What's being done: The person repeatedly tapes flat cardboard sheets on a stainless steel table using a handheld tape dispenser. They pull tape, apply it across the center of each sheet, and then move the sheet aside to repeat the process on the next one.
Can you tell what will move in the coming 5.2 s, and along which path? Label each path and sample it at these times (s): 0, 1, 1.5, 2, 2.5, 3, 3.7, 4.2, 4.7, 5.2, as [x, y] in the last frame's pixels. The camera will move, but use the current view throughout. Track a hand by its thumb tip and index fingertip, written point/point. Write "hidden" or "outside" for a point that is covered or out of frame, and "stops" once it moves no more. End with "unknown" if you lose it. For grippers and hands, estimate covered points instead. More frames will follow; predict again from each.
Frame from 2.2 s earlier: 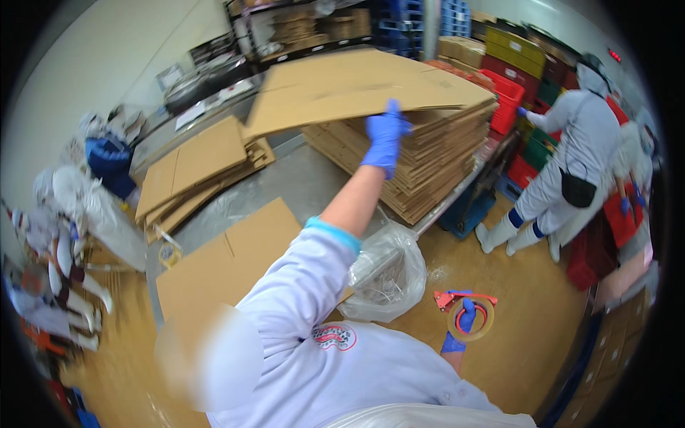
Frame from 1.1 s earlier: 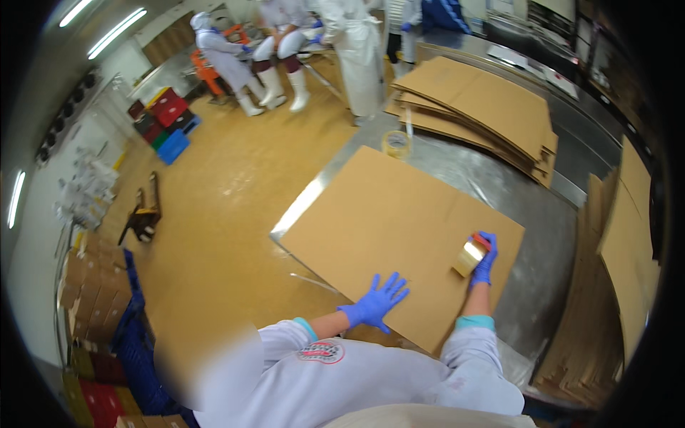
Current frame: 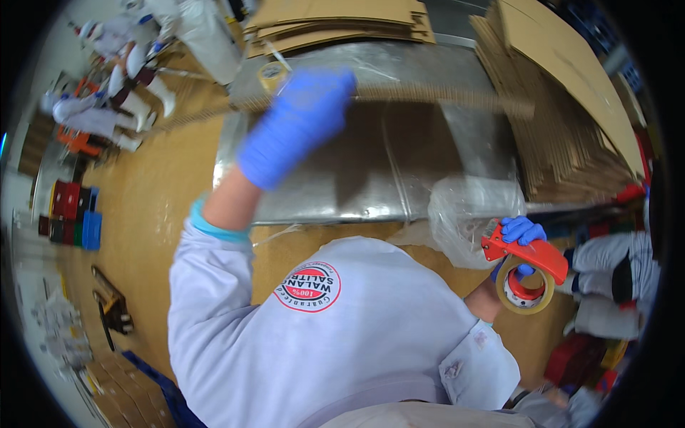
red tape dispenser with tape roll: [526, 273] [472, 269] [352, 188] [290, 130] [292, 196] [384, 207] [423, 257] [460, 299] [543, 204] [618, 155]
flat cardboard sheet: [342, 96] [344, 139] [341, 154] [344, 147] [344, 147] [361, 148] [311, 2] outside stops
flat cardboard sheet: [573, 70] [573, 70] [573, 70] [573, 70] [573, 70] [573, 70] [573, 70] [573, 70] [573, 70] [605, 84]
clear plastic strip: [277, 233] [277, 233] [277, 233] [277, 233] [277, 233] [277, 233] [277, 233] [356, 160] [398, 161] [292, 207]
left hand: [339, 94]/[341, 90] [248, 143]/[237, 146] [262, 182]/[262, 173] [290, 234]/[268, 190] [295, 232]/[271, 189] [275, 158]/[277, 161] [168, 23]/[170, 33] [389, 147]/[356, 137] [381, 174]/[380, 173] [279, 192]/[279, 191]
right hand: [520, 269]/[521, 242] [480, 252]/[477, 235] [358, 172]/[359, 168] [305, 104]/[302, 105] [296, 185]/[302, 182] [383, 195]/[386, 188] [432, 241]/[438, 238] [457, 288]/[464, 286] [521, 175]/[525, 158] [596, 133]/[608, 125]

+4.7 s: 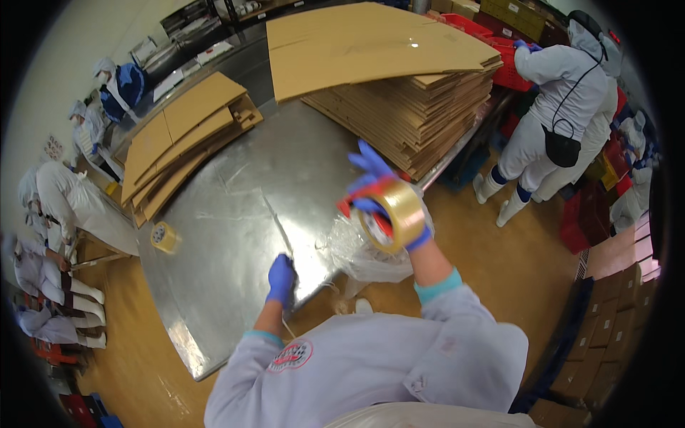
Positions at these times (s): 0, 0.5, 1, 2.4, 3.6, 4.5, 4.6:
red tape dispenser with tape roll: [385, 212] [442, 80] [437, 143] [229, 291] stops
clear plastic strip: [288, 248] [246, 333] [214, 367] [224, 402] [251, 378] [269, 355] [282, 343]
left hand: [290, 262]/[288, 262] [229, 328]/[228, 327] [211, 370]/[209, 368] [200, 406]/[212, 405] [255, 376]/[259, 375] [266, 336]/[282, 332] [289, 330]/[302, 336]
right hand: [365, 194]/[359, 177] [415, 82]/[418, 64] [421, 115]/[422, 94] [219, 412]/[196, 406] [251, 377]/[249, 370] [285, 322]/[269, 321] [289, 319]/[275, 323]

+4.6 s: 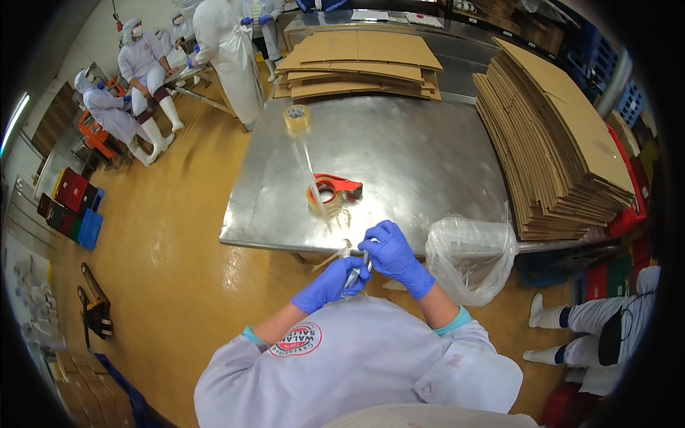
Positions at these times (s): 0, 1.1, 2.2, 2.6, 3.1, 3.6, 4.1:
red tape dispenser with tape roll: [331, 194] [331, 194] [331, 194] [327, 200] [198, 207] [153, 232] [132, 170]
clear plastic strip: [353, 262] [395, 263] [456, 250] hidden hidden hidden hidden
left hand: [361, 260]/[366, 273] [400, 251]/[402, 260] [329, 263]/[330, 264] [294, 288]/[294, 287] [169, 291]/[171, 291] [218, 352]/[223, 355] [125, 204]/[124, 198]
right hand: [372, 251]/[361, 243] [401, 257]/[395, 253] [458, 253]/[455, 245] [327, 198]/[336, 181] [198, 207]/[198, 207] [146, 229]/[147, 231] [130, 161]/[130, 165]

